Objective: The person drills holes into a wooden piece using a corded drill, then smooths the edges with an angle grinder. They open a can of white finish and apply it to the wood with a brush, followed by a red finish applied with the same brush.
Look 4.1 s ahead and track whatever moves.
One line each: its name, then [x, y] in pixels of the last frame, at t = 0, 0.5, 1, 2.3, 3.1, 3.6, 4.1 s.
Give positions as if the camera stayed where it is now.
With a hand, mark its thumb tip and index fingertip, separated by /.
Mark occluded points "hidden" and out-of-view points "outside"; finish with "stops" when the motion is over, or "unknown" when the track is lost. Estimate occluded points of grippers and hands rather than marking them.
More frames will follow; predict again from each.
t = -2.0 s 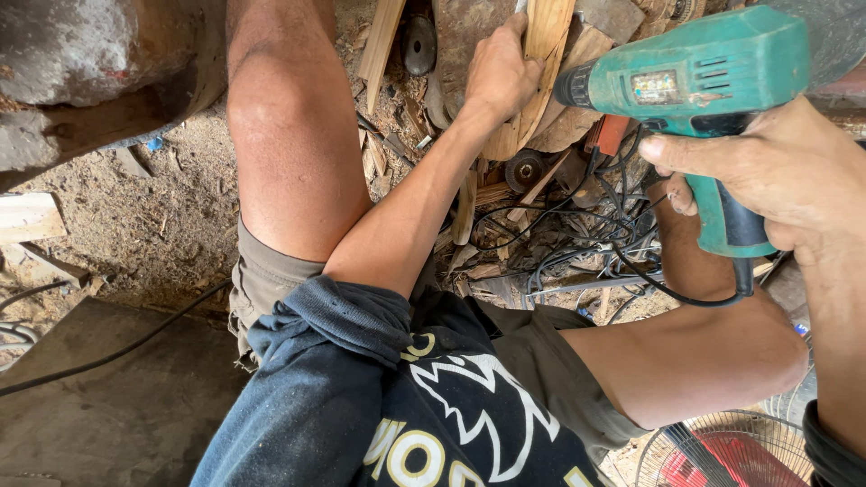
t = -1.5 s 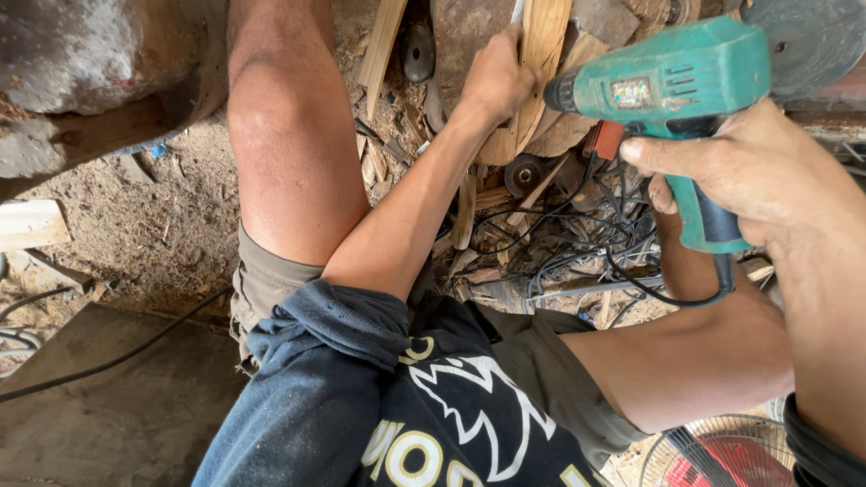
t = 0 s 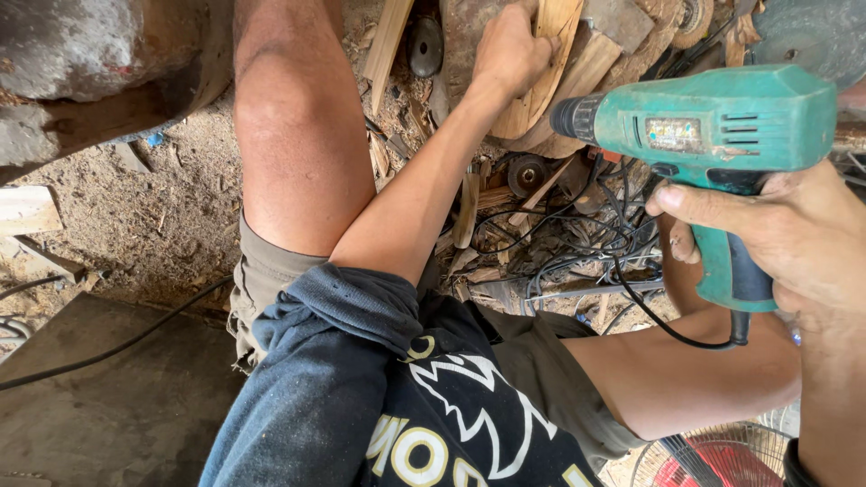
teal corded drill: [712, 142] [700, 139] [705, 135] [674, 138] [669, 138] [662, 136] [642, 130]
long curved wooden piece: [555, 47] [557, 46] [559, 43] outside stops
left hand: [559, 35]/outside [560, 35]/[548, 1] [561, 35]/outside [543, 41]/[534, 14] stops
right hand: [664, 198]/[664, 155] [656, 196]/[654, 160] [656, 191]/[657, 158] [626, 181]/[630, 165] [620, 181]/[623, 160] [608, 176]/[614, 153] [596, 174]/[603, 143]

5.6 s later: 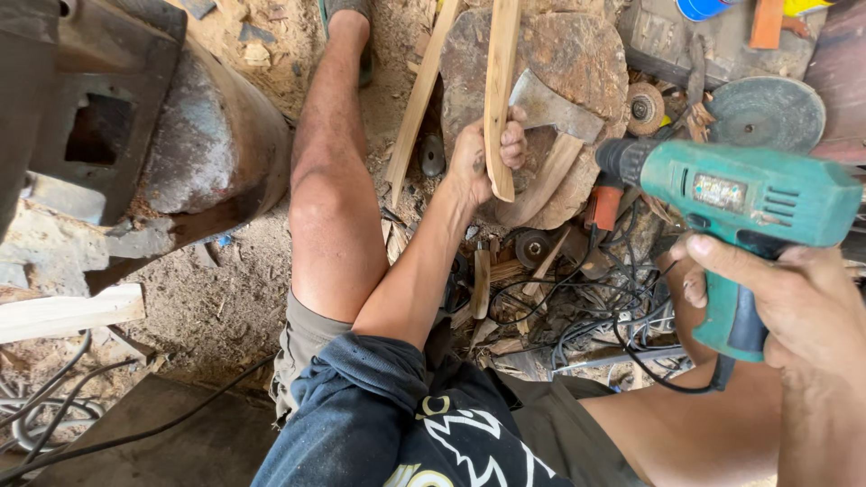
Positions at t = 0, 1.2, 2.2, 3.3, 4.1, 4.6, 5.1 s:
teal corded drill: [741, 206] [625, 210] [610, 200] [598, 201] [581, 195] [596, 191] [652, 213]
long curved wooden piece: [499, 84] [530, 90] [533, 95] [535, 98] [535, 94] [546, 80] [528, 42]
left hand: [505, 118]/[522, 114] [543, 157]/[527, 149] [542, 157]/[530, 147] [543, 157]/[530, 146] [542, 158]/[533, 147] [544, 159]/[528, 138] [480, 151]/[477, 125]
right hand: [696, 245]/[690, 219] [605, 258]/[605, 226] [594, 246]/[592, 215] [584, 246]/[583, 216] [569, 240]/[572, 223] [580, 245]/[586, 230] [610, 255]/[654, 214]

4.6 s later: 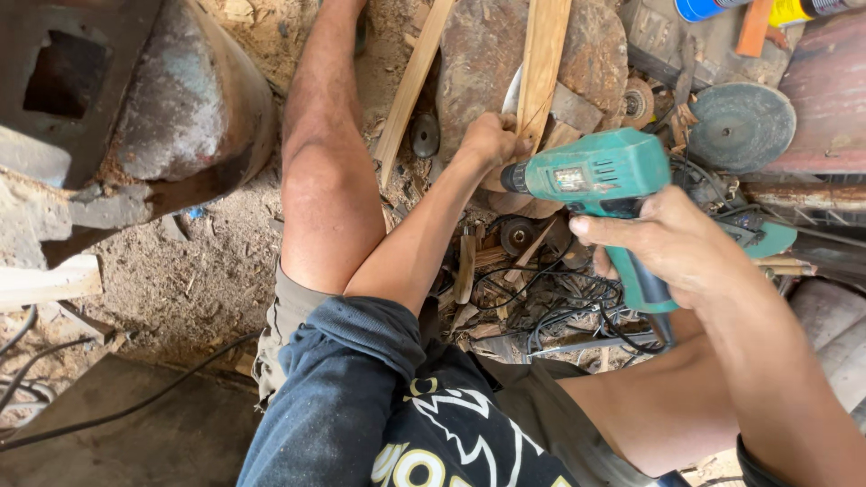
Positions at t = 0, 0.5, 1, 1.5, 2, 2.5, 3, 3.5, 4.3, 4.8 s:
teal corded drill: [599, 180] [639, 205] [591, 235] [600, 224] [600, 225] [612, 222] stops
long curved wooden piece: [543, 65] [528, 23] [533, 9] stops
left hand: [535, 146]/[519, 123] [473, 133]/[470, 106] [562, 157]/[576, 110] [566, 144]/[575, 97] [581, 155]/[599, 117] [554, 172]/[574, 134] outside outside [558, 18]/outside [606, 164]/[613, 167]
right hand: [576, 232]/[581, 218] [596, 244]/[640, 207] [574, 283]/[604, 244] [606, 266]/[612, 225] [596, 265]/[613, 227] outside outside outside outside [530, 271]/[521, 240]

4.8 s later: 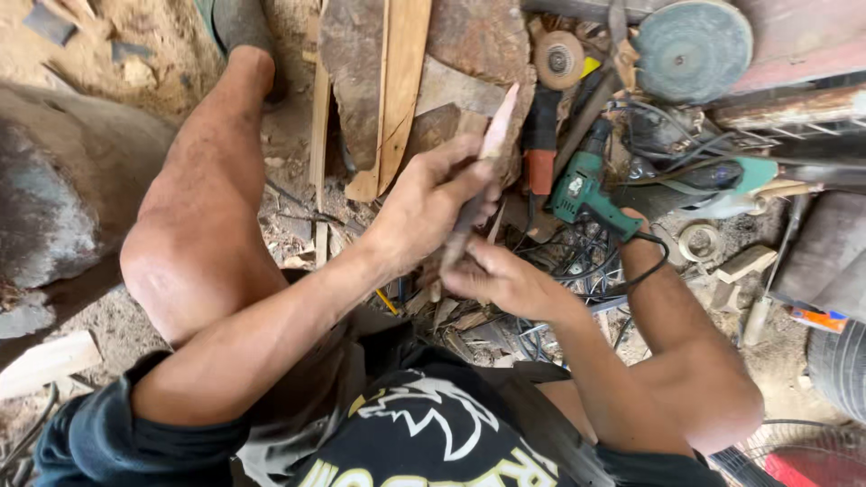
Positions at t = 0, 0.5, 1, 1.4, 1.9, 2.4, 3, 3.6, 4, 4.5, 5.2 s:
pointed wooden stick: [487, 156] [458, 153] [374, 35] [407, 84] [443, 137] [502, 170] [554, 267] [435, 181] [495, 127] [476, 148] [473, 145]
orange and black angle grinder: [544, 119] [541, 111] [513, 135] [463, 176] [546, 115] [592, 139] [696, 211] [677, 207] [593, 198] [599, 195] [608, 200]
left hand: [491, 160]/[507, 158] [462, 189]/[471, 167] [397, 83]/[406, 51] [289, 131]/[296, 103] [446, 177]/[455, 185] [523, 225]/[505, 195] [550, 355]/[580, 239] [468, 220]/[464, 182] [469, 157]/[480, 174] [444, 177]/[445, 205] [447, 181]/[451, 186]
right hand: [457, 279]/[450, 245] [514, 127]/[559, 108] [469, 105]/[459, 83] [319, 138]/[315, 153] [522, 114]/[550, 105] [572, 151]/[572, 144] [748, 246]/[664, 188] [646, 202]/[671, 173] [541, 215]/[600, 185] [549, 209]/[610, 188] [552, 215]/[613, 190]

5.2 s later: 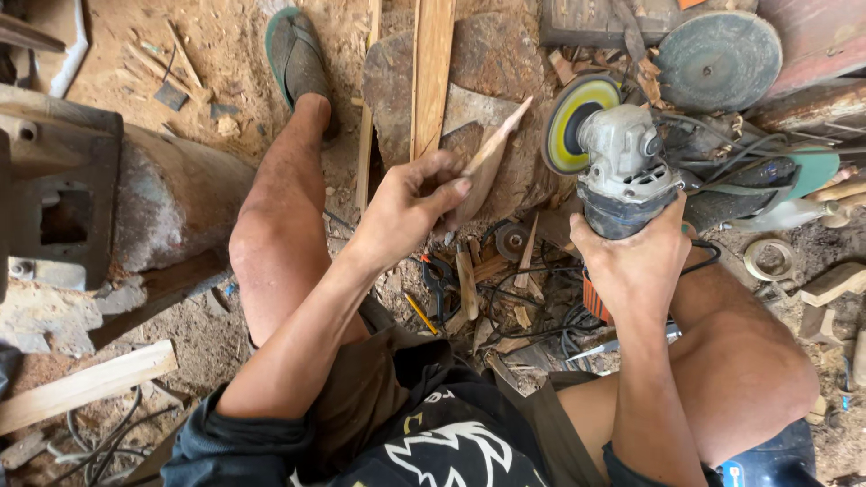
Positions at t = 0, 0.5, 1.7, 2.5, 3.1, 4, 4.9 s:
pointed wooden stick: [487, 149] [480, 150] [481, 158] [477, 143] [467, 136] [484, 150] [568, 240]
orange and black angle grinder: [625, 192] [628, 184] [595, 195] [614, 182] [618, 192] [624, 187] [610, 200]
left hand: [465, 183]/[470, 188] [461, 187]/[459, 160] [464, 185]/[469, 164] [447, 176]/[455, 168] [442, 176]/[441, 166] [458, 184]/[456, 173] [578, 309]/[543, 233]
right hand: [573, 215]/[634, 187] [582, 206]/[646, 185] [562, 221]/[620, 198] [574, 211]/[635, 189] [572, 218]/[634, 190] [579, 208]/[645, 185] [625, 198]/[589, 189]

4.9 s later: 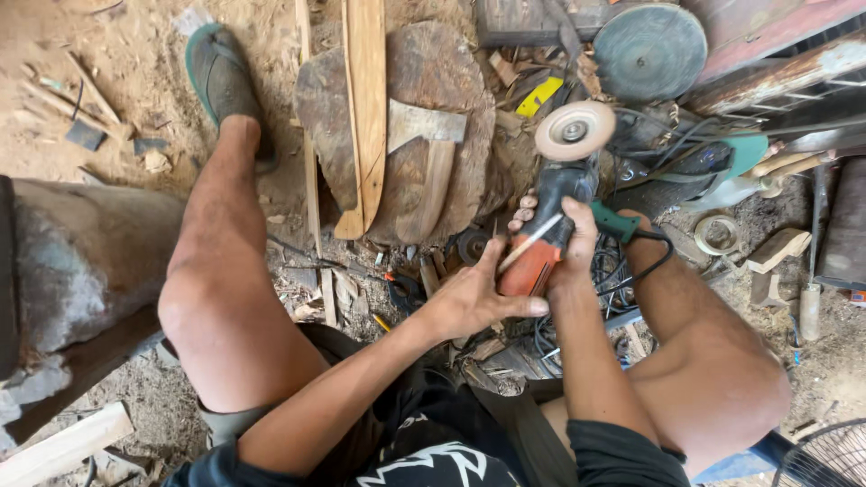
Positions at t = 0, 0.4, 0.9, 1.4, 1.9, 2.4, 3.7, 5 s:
long curved wooden piece: [365, 97] [365, 97] [365, 97] [365, 97] [365, 97] [375, 60] [365, 79] [365, 79]
pointed wooden stick: [522, 248] [512, 221] [358, 38] [319, 32] [323, 51] [379, 144] [375, 71] [364, 98]
orange and black angle grinder: [558, 203] [542, 166] [526, 157] stops
wooden-handled hatchet: [438, 156] [438, 156] [438, 156] [438, 156] [438, 156] [431, 177] [451, 192] [451, 192]
blue-labelled epoxy can: hidden hidden hidden outside outside outside outside [429, 100]
left hand: [539, 316]/[498, 241] [527, 249]/[497, 225] [389, 76]/[392, 81] [354, 74]/[359, 77] [351, 99]/[353, 105] [378, 181]/[345, 151] [395, 124]/[373, 102] [372, 150]/[348, 116]
right hand: [572, 199]/[537, 192] [521, 170]/[522, 169] [509, 164]/[534, 164] [507, 159]/[533, 169] [519, 121]/[536, 136] [442, 183]/[470, 147] [535, 3]/outside outside

